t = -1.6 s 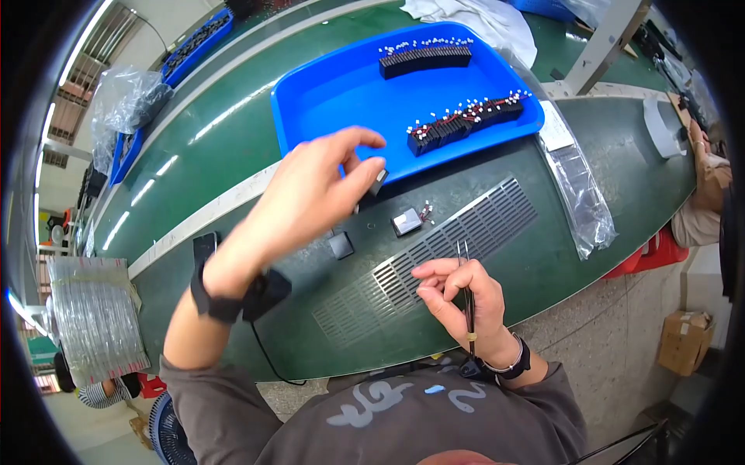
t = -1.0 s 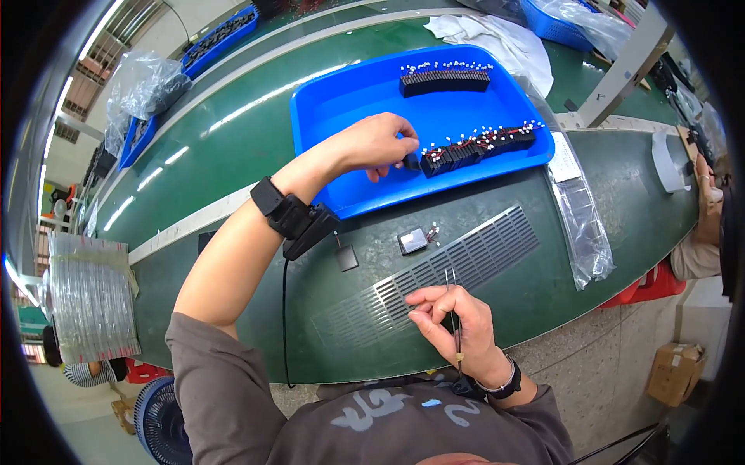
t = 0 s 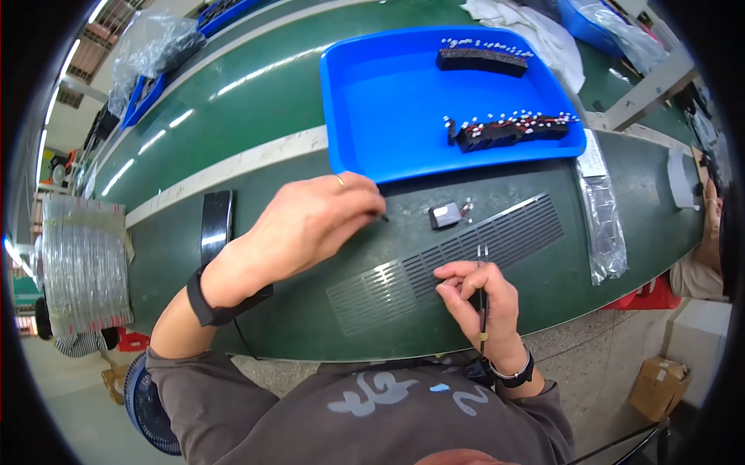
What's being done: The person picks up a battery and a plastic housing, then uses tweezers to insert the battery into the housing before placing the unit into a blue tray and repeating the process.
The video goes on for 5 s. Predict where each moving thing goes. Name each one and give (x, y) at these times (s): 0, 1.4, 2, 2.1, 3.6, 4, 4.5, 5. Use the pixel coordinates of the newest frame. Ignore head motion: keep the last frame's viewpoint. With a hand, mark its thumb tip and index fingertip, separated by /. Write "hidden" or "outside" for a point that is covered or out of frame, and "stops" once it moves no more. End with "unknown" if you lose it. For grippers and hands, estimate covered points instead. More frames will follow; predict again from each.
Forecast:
black tweezers: (483, 302) (481, 299) (499, 297) (499, 298) (488, 281) (485, 298) (487, 305) (486, 308)
small stack of black wired batteries: (446, 215) (446, 215) (446, 218) (446, 221) (439, 278) (438, 262) (441, 271) (439, 275)
left hand: (362, 218)/(377, 204) (458, 138)/(453, 131) (440, 232)/(429, 211) (438, 232)/(432, 209) (438, 293)/(445, 260) (435, 288)/(442, 250) (431, 294)/(440, 259) (433, 296)/(439, 259)
right hand: (445, 285)/(468, 292) (440, 288)/(462, 292) (461, 285)/(482, 284) (463, 281)/(483, 281) (456, 274)/(460, 274) (442, 285)/(463, 279) (442, 287)/(463, 289) (441, 290)/(463, 292)

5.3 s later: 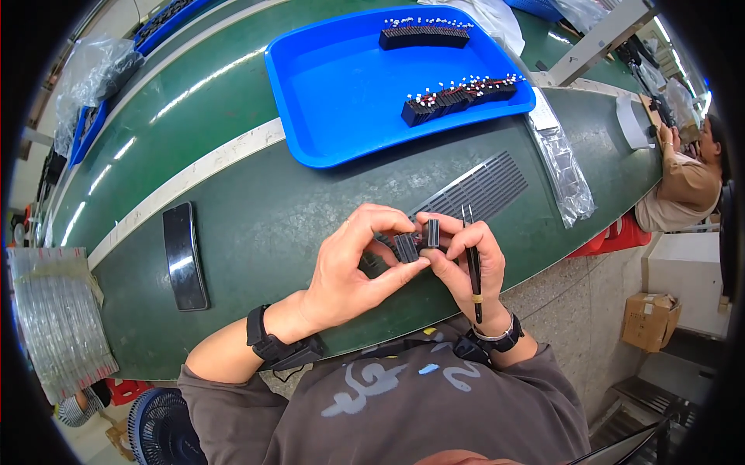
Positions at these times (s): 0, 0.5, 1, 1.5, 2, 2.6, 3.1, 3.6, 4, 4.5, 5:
black tweezers: (474, 265) (470, 269) (469, 265) (460, 269) (464, 273) (468, 273) (466, 269) (465, 273) (453, 288) (472, 267) (476, 265)
small stack of black wired batteries: (416, 242) (421, 242) (419, 239) (418, 245) (431, 248) (424, 244) (421, 241) (419, 242) (418, 249) (420, 240) (423, 234)
left hand: (416, 263)/(415, 224) (418, 263)/(433, 214) (416, 260)/(422, 212) (421, 266)/(425, 222) (410, 258)/(425, 236) (411, 263)/(413, 197) (412, 261)/(413, 199) (414, 257)/(416, 203) (409, 249)/(409, 207) (401, 231)/(413, 218) (416, 255)/(408, 198)
right hand: (424, 255)/(449, 250) (425, 256)/(450, 258) (424, 256)/(446, 255) (419, 263)/(437, 256) (421, 261)/(446, 263) (417, 260)/(451, 265) (419, 260)/(450, 263) (423, 258)/(450, 263) (419, 258)/(442, 269) (426, 255)/(456, 262) (432, 251)/(459, 258)

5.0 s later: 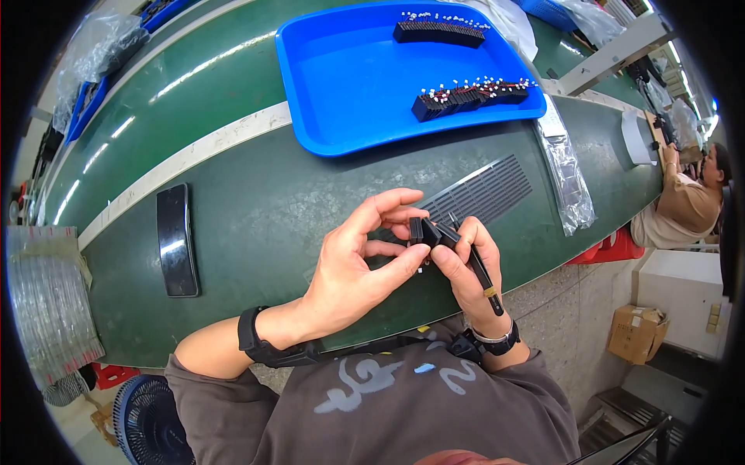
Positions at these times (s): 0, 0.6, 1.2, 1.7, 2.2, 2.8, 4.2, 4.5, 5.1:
black tweezers: (478, 267) (477, 269) (459, 270) (462, 272) (464, 270) (495, 269) (481, 267) (483, 266) (460, 289)
small stack of black wired batteries: (427, 232) (436, 238) (425, 231) (428, 245) (430, 239) (378, 110) (403, 107) stops
long stack of black battery housings: (406, 33) (406, 33) (406, 33) (406, 33) (406, 33) (406, 33) (396, 34) (376, 49) (408, 254)
left hand: (420, 253)/(415, 195) (415, 252)/(434, 223) (418, 250)/(412, 173) (416, 261)/(434, 203) (422, 256)/(431, 214) (397, 84)/(383, 102) (406, 43)/(396, 28) (395, 43)/(386, 38) (393, 252)/(392, 201)
right hand: (436, 250)/(462, 259) (434, 252)/(462, 261) (419, 256)/(441, 255) (420, 261)/(446, 260) (416, 266)/(446, 258) (460, 252)/(484, 256) (446, 265)/(472, 263) (449, 263)/(473, 263) (405, 286)/(450, 276)

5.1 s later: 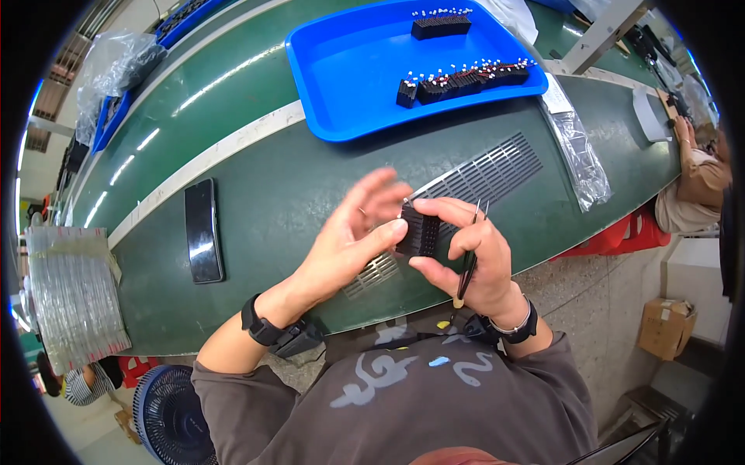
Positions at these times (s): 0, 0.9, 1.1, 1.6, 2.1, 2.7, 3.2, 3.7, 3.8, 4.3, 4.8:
black tweezers: (469, 262) (447, 247) (453, 244) (441, 240) (494, 225) (483, 220) (481, 220) (484, 240) (485, 245) (487, 272) (471, 215)
long stack of black battery housings: (418, 231) (387, 240) (393, 225) (370, 208) (379, 214) (390, 225) stops
left hand: (401, 227)/(401, 182) (406, 257)/(389, 160) (400, 250)/(386, 160) (392, 222)/(347, 139) (395, 239)/(376, 159) (395, 248)/(396, 167) (394, 245)/(397, 166) unknown
right hand: (416, 261)/(458, 247) (402, 253)/(428, 244) (401, 247)/(432, 243) (404, 228)/(430, 225) (468, 217)/(467, 211) (444, 224)/(458, 227) (443, 223)/(457, 228) unknown

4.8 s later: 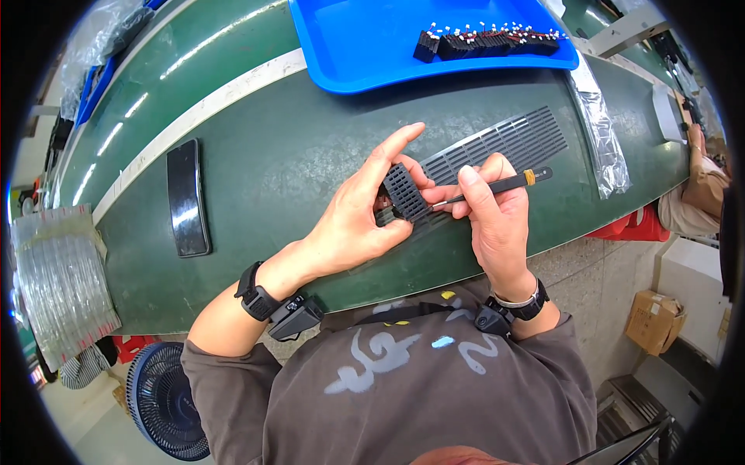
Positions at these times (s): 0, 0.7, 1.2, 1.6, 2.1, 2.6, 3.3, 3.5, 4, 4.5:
left hand: (401, 221)/(413, 127) (401, 220)/(415, 129) (401, 222)/(415, 130) (400, 223)/(414, 131) (417, 231)/(414, 127) (414, 235)/(414, 131) (398, 222)/(418, 133) stops

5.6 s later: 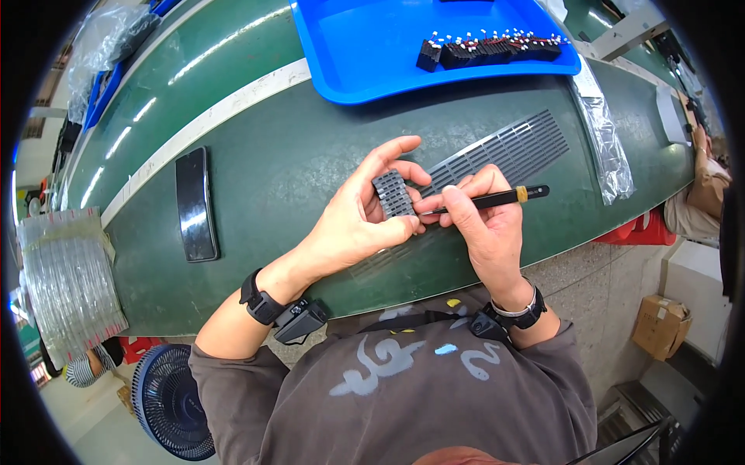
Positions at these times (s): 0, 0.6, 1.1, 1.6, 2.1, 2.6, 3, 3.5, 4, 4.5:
black tweezers: (489, 200) (513, 203) (498, 194) (500, 205) (499, 191) (494, 195) stops
long stack of black battery housings: (393, 196) (387, 177) (403, 189) (403, 186) (411, 196) (408, 199) (409, 203) stops
left hand: (415, 225)/(414, 141) (413, 221)/(400, 125) (412, 231)/(409, 126) (409, 225)/(407, 125) (417, 229)/(418, 137) (410, 232)/(427, 155) (406, 232)/(428, 157) (406, 233)/(429, 158) (403, 235)/(426, 158) (395, 237)/(424, 154)
right hand: (452, 192)/(461, 200) (493, 181)/(496, 198) (458, 188)/(477, 202) (459, 200)/(476, 213) (488, 168)/(490, 192) (471, 177)/(478, 197) (464, 179)/(474, 197) (459, 181)/(469, 198) (456, 184)/(466, 200) (454, 185)/(461, 198)

